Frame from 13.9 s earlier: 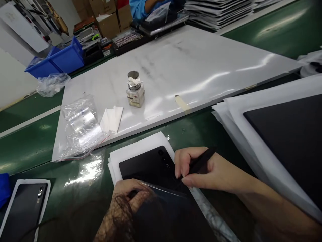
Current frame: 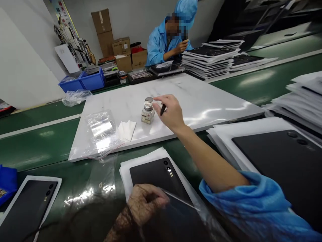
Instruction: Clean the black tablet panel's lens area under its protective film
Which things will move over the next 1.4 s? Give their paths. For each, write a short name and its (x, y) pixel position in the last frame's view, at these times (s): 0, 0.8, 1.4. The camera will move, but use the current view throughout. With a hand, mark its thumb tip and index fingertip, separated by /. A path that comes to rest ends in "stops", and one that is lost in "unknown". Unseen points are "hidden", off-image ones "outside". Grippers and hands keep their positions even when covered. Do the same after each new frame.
black tweezers: (163, 109) (189, 204) (200, 186)
right hand: (154, 105)/(151, 104) (170, 194)/(162, 177) (174, 190)/(183, 193)

